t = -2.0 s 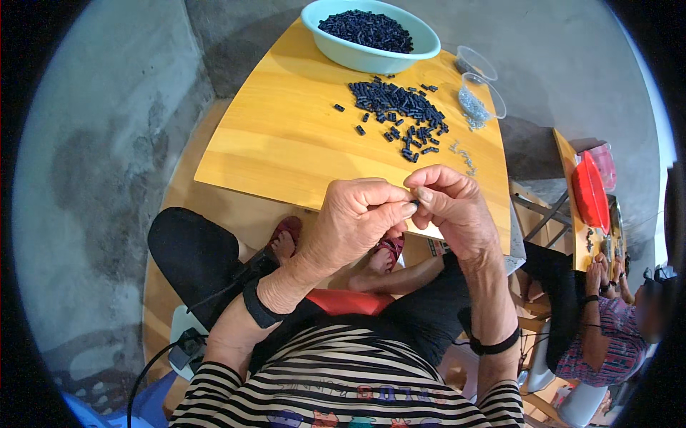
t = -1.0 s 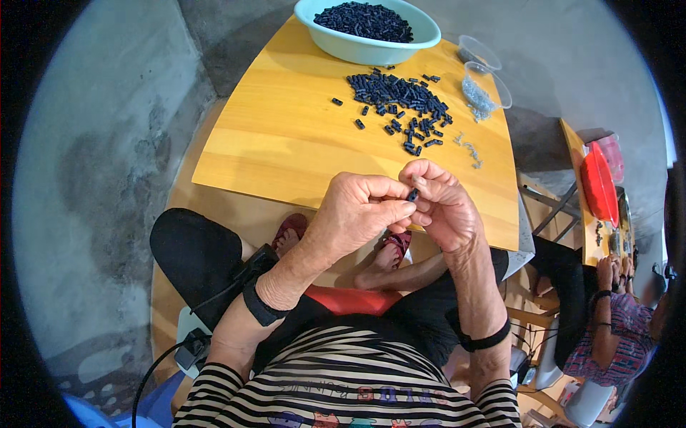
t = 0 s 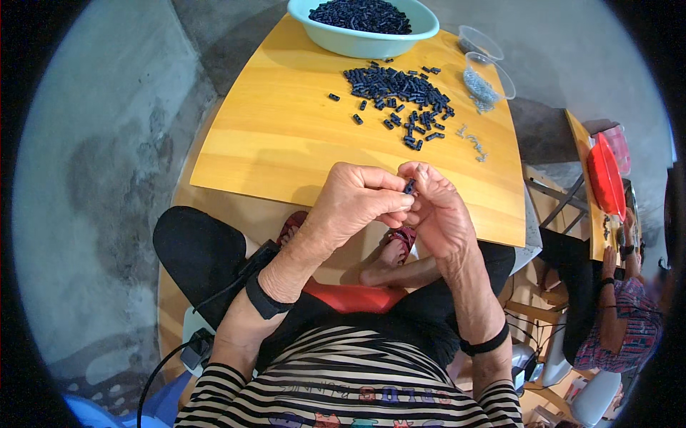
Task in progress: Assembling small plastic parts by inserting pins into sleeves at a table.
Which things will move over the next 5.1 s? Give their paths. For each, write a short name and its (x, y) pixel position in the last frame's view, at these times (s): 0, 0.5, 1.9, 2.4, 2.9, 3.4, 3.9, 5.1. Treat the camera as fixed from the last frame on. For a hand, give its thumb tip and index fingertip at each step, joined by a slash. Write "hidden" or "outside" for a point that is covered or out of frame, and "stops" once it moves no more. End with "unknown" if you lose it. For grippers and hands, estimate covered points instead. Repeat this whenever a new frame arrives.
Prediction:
left hand: (407, 196)/(408, 193) (411, 201)/(411, 198) (414, 191)/(412, 183) (412, 194)/(410, 187) (416, 190)/(414, 178) (410, 205)/(403, 190) (416, 193)/(412, 170) (402, 166)/(412, 144)
right hand: (421, 165)/(405, 169) (419, 178)/(410, 184) (416, 180)/(413, 174) (455, 120)/(428, 119) (392, 140)/(371, 129) (380, 197)/(357, 138) (387, 175)/(377, 131) (475, 143)/(473, 129)

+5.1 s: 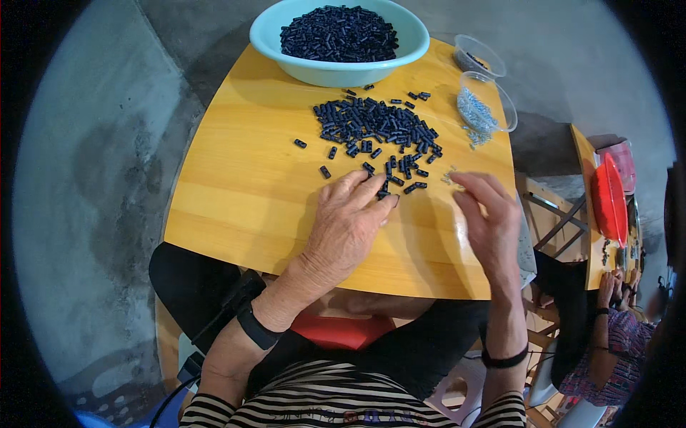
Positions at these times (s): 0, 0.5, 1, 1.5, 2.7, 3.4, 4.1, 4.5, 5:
dark plastic sleeve: hidden hidden (444, 194) (405, 227) (379, 231) (387, 235) (382, 233) (386, 234) (392, 241)
small black plastic pin: hidden hidden hidden hidden hidden (414, 172) (447, 271) stops
tiny metal spring: hidden hidden hidden hidden hidden hidden hidden (463, 184) (461, 217)
left hand: (378, 220)/(390, 197) (377, 231)/(385, 206) (377, 226)/(384, 205) (389, 237)/(389, 217) (377, 238)/(377, 229) (383, 240)/(381, 232) (379, 240)/(380, 230) (380, 240)/(381, 231) (387, 246)/(389, 239)
right hand: (464, 195)/(462, 178) (424, 168)/(420, 160) (453, 191)/(440, 185) (412, 226)/(403, 220) (452, 204)/(451, 196) (423, 160)/(427, 156) (447, 219)/(448, 209) (469, 190)/(471, 183) (479, 174)/(477, 175)

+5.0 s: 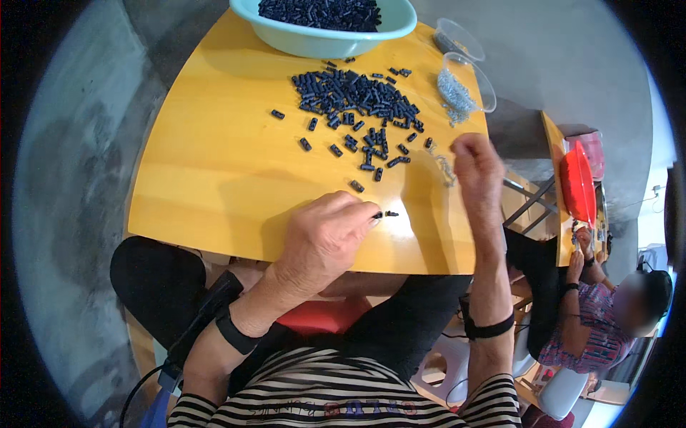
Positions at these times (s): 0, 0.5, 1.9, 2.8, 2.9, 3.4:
dark plastic sleeve: (377, 215) (402, 241) (408, 262) (409, 270) stops
tiny metal spring: (441, 191) (440, 230) (418, 258) hidden hidden hidden
left hand: (372, 221)/(374, 213) (388, 244)/(397, 235) (400, 275)/(401, 262) (401, 278)/(395, 272) stops
right hand: (459, 149)/(457, 150) (446, 227)/(436, 222) (425, 254)/(413, 247) (417, 266)/(412, 262) stops

